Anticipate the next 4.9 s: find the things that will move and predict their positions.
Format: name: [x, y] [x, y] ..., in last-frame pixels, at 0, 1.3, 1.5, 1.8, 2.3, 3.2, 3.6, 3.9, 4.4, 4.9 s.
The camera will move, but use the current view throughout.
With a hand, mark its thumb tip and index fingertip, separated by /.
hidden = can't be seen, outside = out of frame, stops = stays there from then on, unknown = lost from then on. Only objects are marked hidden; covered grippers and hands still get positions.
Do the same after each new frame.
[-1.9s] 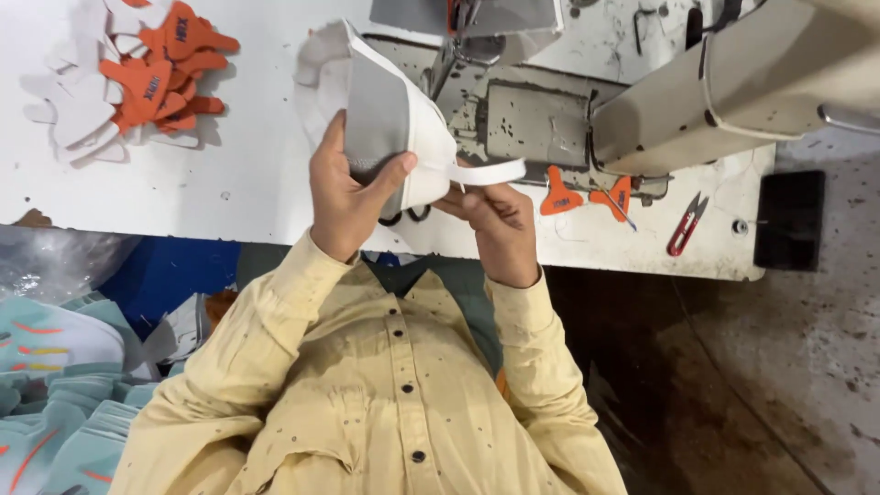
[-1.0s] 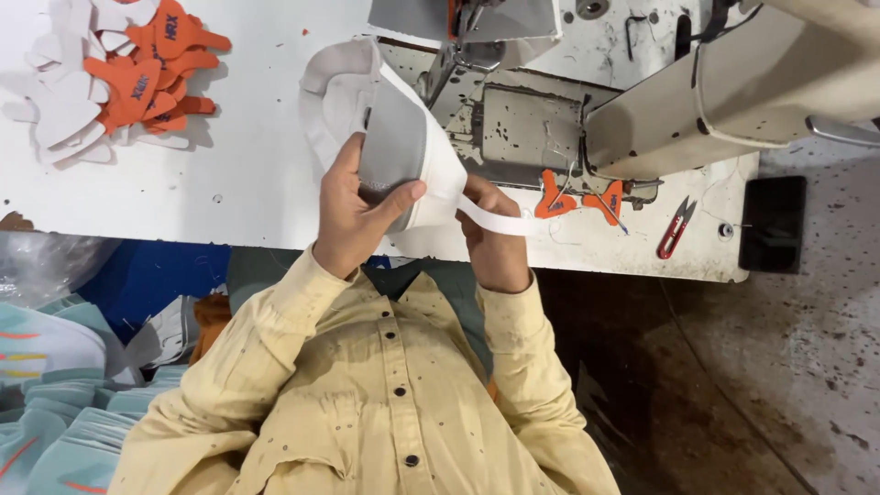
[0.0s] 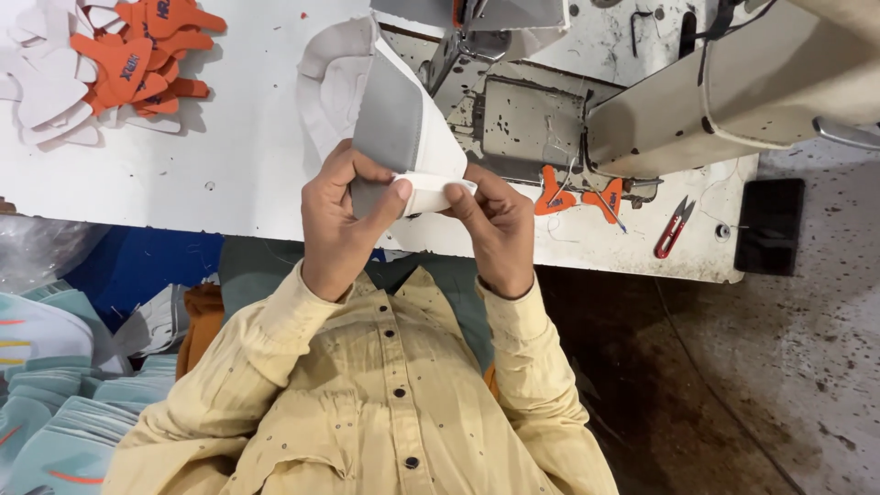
orange HRX patch: hidden hidden hidden hidden hidden [417, 167] [415, 167] [415, 169] [416, 170] [413, 189]
left hand: [406, 186]/[384, 190] [411, 173]/[373, 186] [411, 171]/[374, 190] [265, 128]/[251, 113] [156, 89]/[123, 55] [408, 169]/[399, 152] [409, 167]/[400, 156] [411, 168]/[401, 157] [410, 169]/[395, 156] [403, 193]/[360, 154]
right hand: [453, 190]/[445, 167] [452, 186]/[446, 172] [448, 182]/[453, 169] [448, 182]/[456, 176] [448, 181]/[453, 175] [446, 169]/[449, 163] [446, 170]/[448, 160] [446, 171]/[447, 160] [455, 172]/[448, 163] [436, 192]/[446, 166]

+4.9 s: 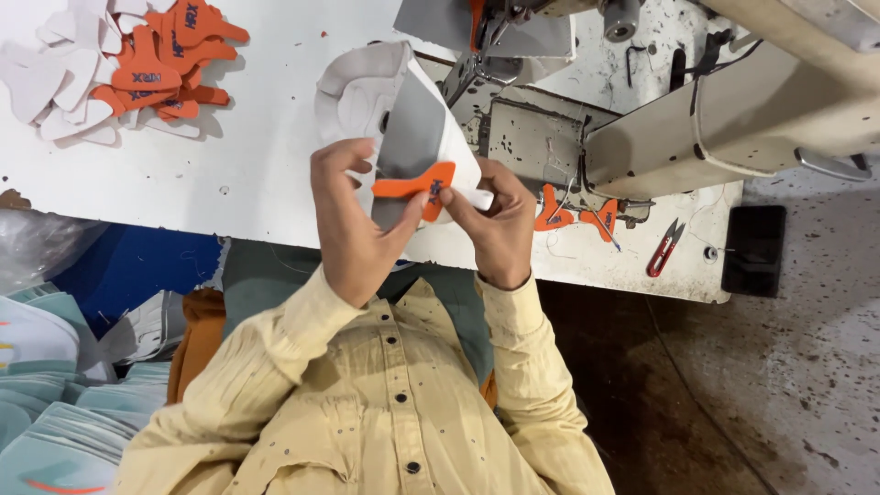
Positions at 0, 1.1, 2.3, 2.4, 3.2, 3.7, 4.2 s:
grey and white shoe upper: [408, 131] [484, 222] [490, 82] [491, 82] [502, 66] [511, 71] [506, 59]
orange HRX patch: [426, 186] [456, 243] [474, 80] [476, 78] [478, 41] [485, 33] [479, 17]
left hand: [419, 187]/[381, 146] [450, 256]/[448, 210] [455, 93]/[451, 21] [453, 91]/[451, 18] [468, 37]/outside [483, 9]/outside [480, 11]/outside
right hand: [446, 191]/[456, 166] [518, 284]/[469, 229] [550, 120]/[495, 63] [551, 122]/[500, 66] [518, 129]/[503, 70] [495, 130]/[507, 54] [497, 115]/[506, 48]

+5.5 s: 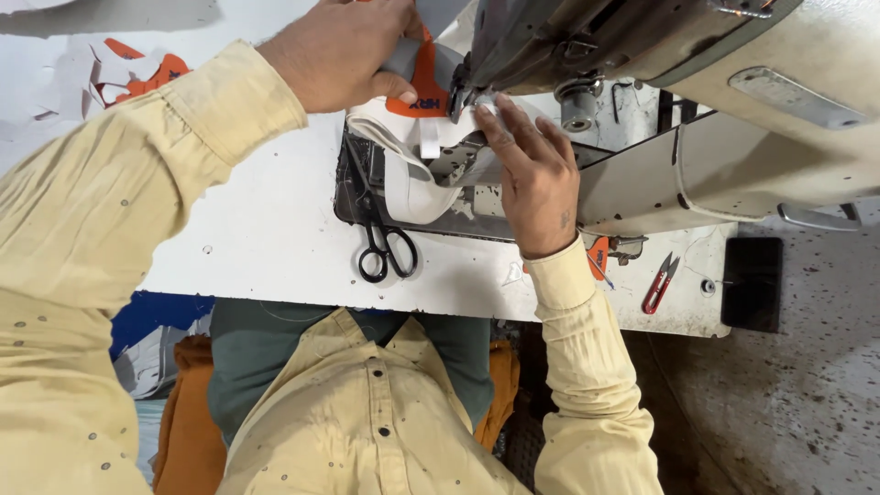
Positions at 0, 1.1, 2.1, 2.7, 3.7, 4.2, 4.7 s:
grey and white shoe upper: [426, 121] [427, 150] [438, 178] [438, 178] [430, 170] [425, 162] [425, 149]
grey and white shoe upper with orange patch: [423, 51] [423, 51] [335, 113] [356, 103] hidden hidden hidden
orange HRX patch: [422, 91] [423, 129] [429, 147] [429, 147] [420, 141] [420, 116] [418, 92]
black scissors: [374, 220] [374, 220] [385, 281] [393, 262] [368, 256] stops
left hand: [409, 102]/[410, 35] [428, 147]/[393, 129] [321, 150]/[296, 128] [313, 135]/[313, 109] [422, 152]/[424, 129] [424, 127]/[429, 105] [423, 106]/[422, 92]
right hand: [510, 152]/[482, 108] [470, 89]/[468, 72] [383, 309]/[393, 293] [377, 269]/[386, 263] [441, 241]/[441, 211] [462, 223]/[450, 182] [468, 203]/[453, 157]

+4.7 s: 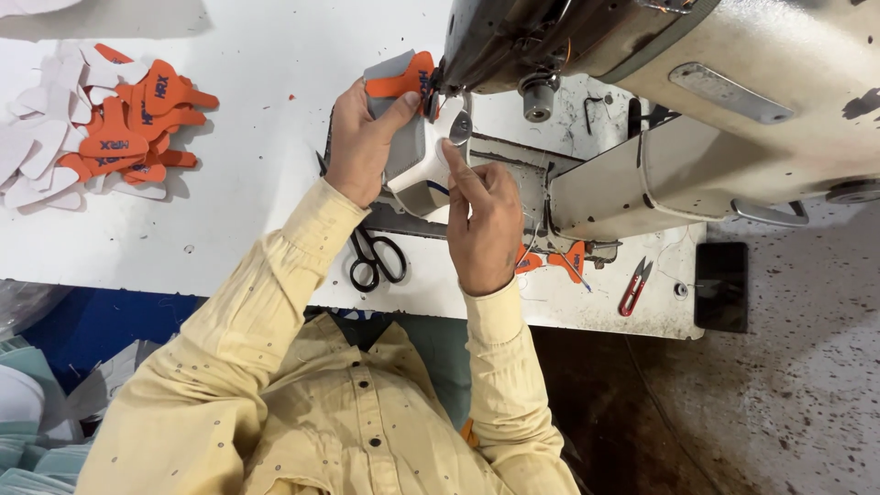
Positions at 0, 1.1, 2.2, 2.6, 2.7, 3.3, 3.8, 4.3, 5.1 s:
grey and white shoe upper: [417, 138] [424, 142] [445, 119] [445, 99] [439, 93] [402, 98] stops
orange HRX patch: [411, 81] [403, 132] [428, 108] [424, 83] [421, 75] [414, 86] stops
grey and white shoe upper: hidden hidden hidden hidden hidden hidden [99, 19] [348, 190] [371, 193]
left hand: [415, 94]/[415, 82] [373, 176]/[385, 135] [404, 152]/[413, 118] [389, 126]/[400, 105] [389, 119]/[397, 100] [217, 19]/outside [116, 29]/[96, 10] [381, 266]/[357, 223] [395, 267]/[378, 225]
right hand: [458, 188]/[444, 141] [459, 170]/[444, 141] [477, 135]/[470, 122] [629, 192]/[644, 172] [699, 211]/[735, 183] [603, 282]/[619, 258] [386, 288]/[379, 273] [407, 266]/[413, 228] [434, 241]/[418, 231]

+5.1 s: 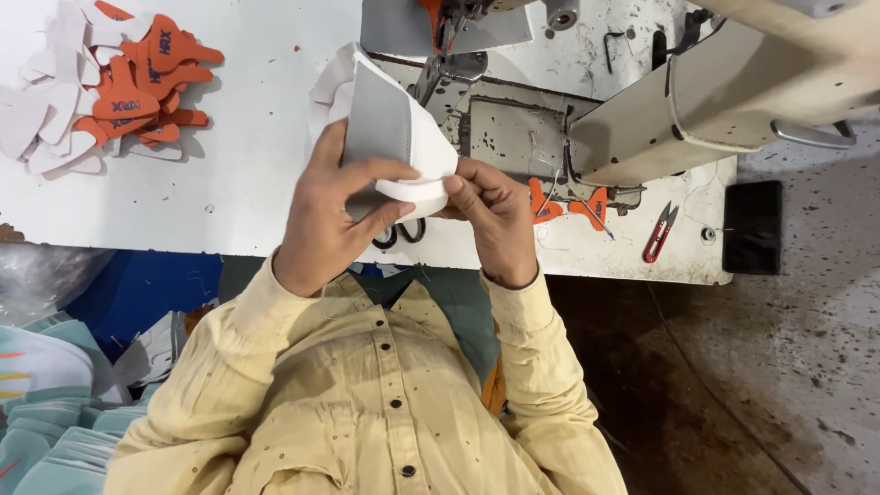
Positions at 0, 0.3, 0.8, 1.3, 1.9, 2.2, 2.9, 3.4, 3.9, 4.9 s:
grey and white shoe upper: [385, 131] [374, 130] [367, 132] [360, 128] [364, 132] [372, 133] [371, 143] [370, 138] [364, 131] [364, 120]
orange HRX patch: hidden hidden hidden hidden hidden hidden hidden [258, 198] [303, 219] [376, 163]
left hand: [413, 205]/[394, 160] [387, 194]/[374, 194] [382, 193]/[368, 195] [382, 184]/[352, 189] [382, 180]/[351, 195] [381, 181]/[348, 195] [132, 122]/[101, 112] [263, 201]/[261, 190] [298, 223]/[301, 214] [371, 171]/[369, 164]
right hand: [452, 182]/[435, 175] [446, 188]/[432, 167] [444, 187]/[428, 166] [428, 192]/[421, 164] [479, 172]/[426, 164] [421, 188]/[425, 170] [423, 185]/[428, 172] [415, 172]/[418, 157] stops

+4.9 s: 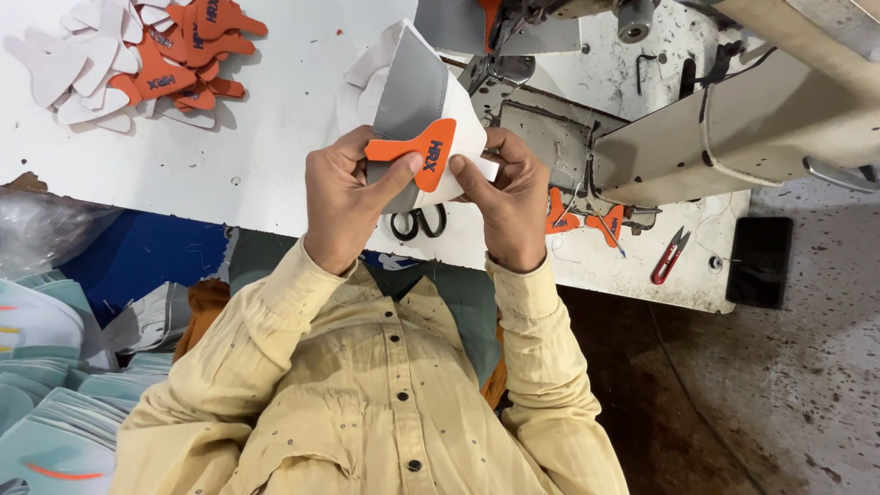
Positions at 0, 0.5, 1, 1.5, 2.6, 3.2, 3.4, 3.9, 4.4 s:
grey and white shoe upper: [415, 107] [414, 102] [411, 103] [402, 126] [511, 167] [499, 84] [496, 81] [506, 77] [510, 66]
orange HRX patch: [422, 151] [424, 153] [423, 157] [413, 181] [492, 169] [479, 89] [480, 87] [486, 80] [483, 53]
left hand: [417, 158]/[414, 152] [417, 160]/[415, 150] [418, 164]/[412, 162] [406, 187]/[358, 143] [477, 182]/[469, 128] [467, 93]/[466, 11] [470, 90]/[470, 14] [461, 85]/[469, 15] [464, 43]/outside
right hand: [455, 160]/[460, 148] [454, 160]/[459, 148] [453, 166]/[458, 150] [432, 189]/[449, 167] [535, 226]/[504, 154] [539, 133]/[495, 63] [536, 130]/[497, 62] [545, 137]/[517, 80] [531, 130]/[516, 67]

